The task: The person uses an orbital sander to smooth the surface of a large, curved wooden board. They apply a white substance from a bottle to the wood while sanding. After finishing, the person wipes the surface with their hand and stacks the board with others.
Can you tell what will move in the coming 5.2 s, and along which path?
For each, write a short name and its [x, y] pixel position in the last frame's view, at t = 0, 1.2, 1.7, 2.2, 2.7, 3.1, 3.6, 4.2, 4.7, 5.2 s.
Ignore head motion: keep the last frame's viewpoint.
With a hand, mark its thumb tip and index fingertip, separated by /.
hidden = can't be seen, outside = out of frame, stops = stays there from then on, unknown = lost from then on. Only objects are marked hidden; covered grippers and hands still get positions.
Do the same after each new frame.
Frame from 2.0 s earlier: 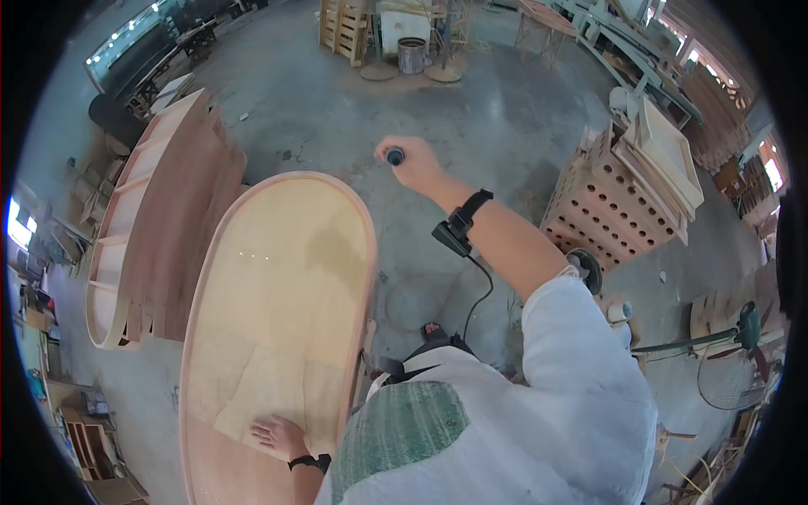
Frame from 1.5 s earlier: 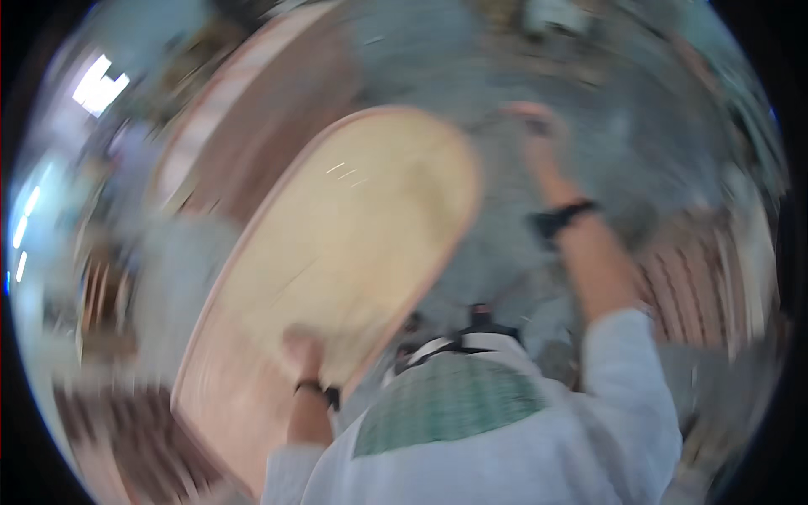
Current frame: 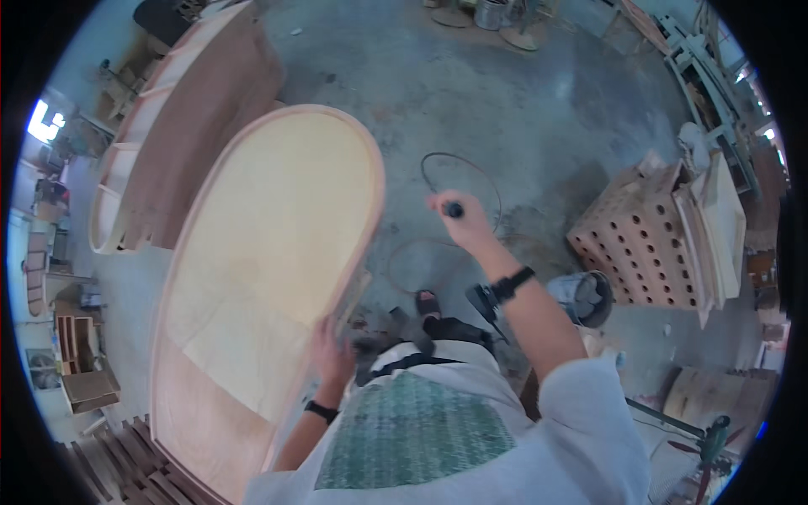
large curved wooden board with rounded end: [259, 284] [259, 284] [259, 284] [259, 284] [259, 284] [259, 284] [259, 284] [259, 284] [231, 349] [232, 351]
brown air hose with black nozzle: [442, 196] [400, 318] [574, 380] [584, 444] [648, 471] hidden hidden hidden hidden hidden
left hand: [350, 337]/[335, 313] [461, 421]/[462, 409] [526, 430]/[534, 430] [623, 479]/[625, 465] [623, 450]/[632, 431] [451, 392]/[445, 378] [331, 425]/[312, 414] [291, 450]/[270, 445] [274, 440]/[266, 438] [239, 417]/[226, 418]
right hand: [443, 208]/[441, 209] [472, 400]/[465, 405] [550, 429]/[548, 429] [543, 441]/[553, 426] [578, 504]/[576, 503] [547, 477]/[547, 479] [546, 416]/[548, 415] [404, 339]/[411, 338] [363, 242]/[361, 246] [353, 241]/[362, 246]

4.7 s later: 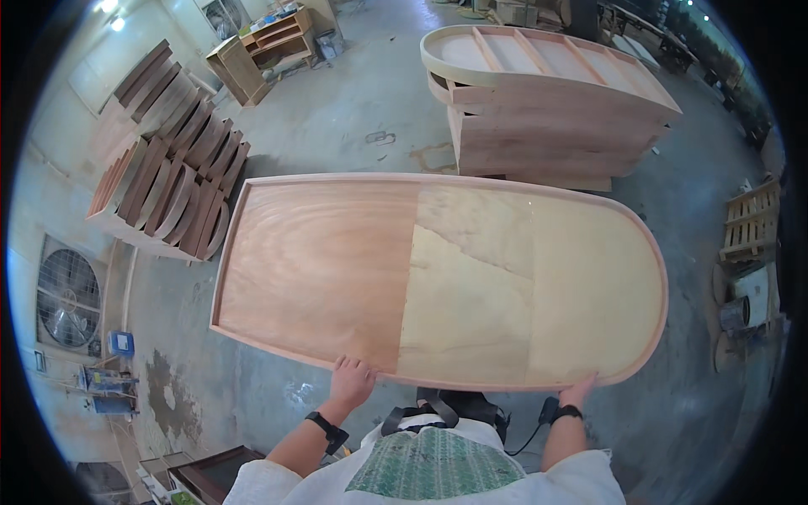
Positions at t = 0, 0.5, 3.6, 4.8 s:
large curved wooden board with rounded end: [442, 280] [433, 275] [94, 377] [93, 428]
left hand: [375, 375]/[369, 363] [371, 319]/[357, 300] [162, 412]/[164, 405] [153, 443]/[153, 439]
right hand: [600, 372]/[586, 364] [596, 362]/[585, 364] [49, 355]/[48, 349] [96, 435]/[96, 437]

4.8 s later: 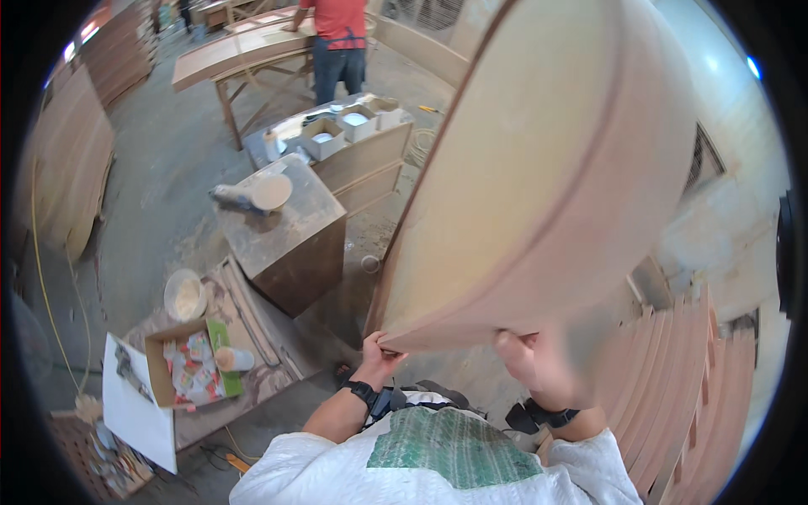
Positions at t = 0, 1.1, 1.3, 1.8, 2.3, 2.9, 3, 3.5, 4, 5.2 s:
large curved wooden board with rounded end: [530, 189] [555, 215] [563, 210] [551, 217] [538, 224] [588, 268] [599, 267] [620, 286] [675, 319] [698, 355]
left hand: [383, 330]/[394, 328] [352, 344]/[344, 335] [406, 341]/[395, 332] [417, 354]/[400, 344] [378, 377]/[354, 366] [343, 405]/[316, 399] [327, 410]/[301, 404] [398, 344]/[386, 334] [573, 246]/[564, 239] [682, 277]/[683, 279]
right hand: [488, 339]/[482, 324] [480, 353]/[478, 317] [482, 344]/[477, 317] [479, 353]/[471, 313] [465, 351]/[456, 313] [517, 262]/[532, 227] [531, 231]/[543, 200] [553, 260]/[559, 232] [656, 325]/[672, 309] [682, 397]/[690, 409]

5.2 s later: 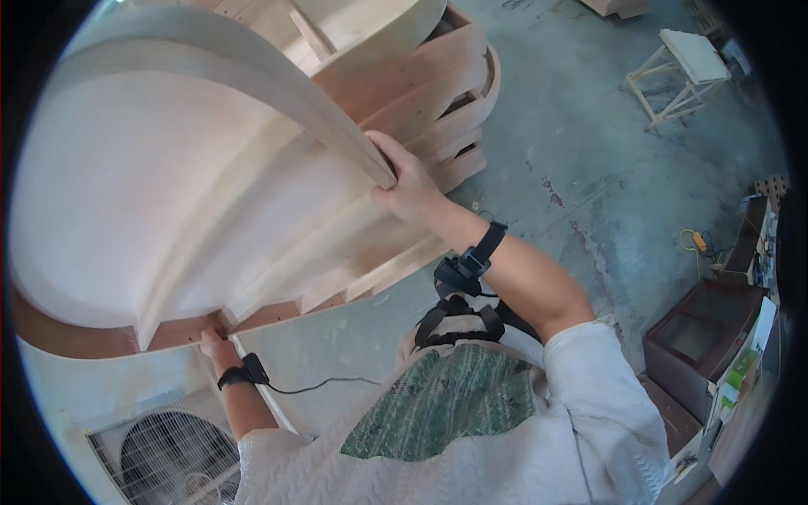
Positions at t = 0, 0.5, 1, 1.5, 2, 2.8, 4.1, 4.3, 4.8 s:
large curved wooden board with rounded end: [240, 202] [209, 175] [251, 188] [547, 101] hidden hidden hidden hidden hidden
left hand: [216, 332]/[215, 327] [205, 304]/[205, 302] [294, 291]/[299, 301] [594, 189]/[588, 189] [642, 157]/[638, 160] [708, 121]/[704, 119] [746, 95]/[745, 96] unknown
right hand: [375, 192]/[363, 142] [356, 160]/[372, 128] [567, 305]/[569, 304] [667, 271]/[663, 274] [679, 298]/[672, 306] [736, 237]/[734, 240] [770, 161]/[769, 166] unknown

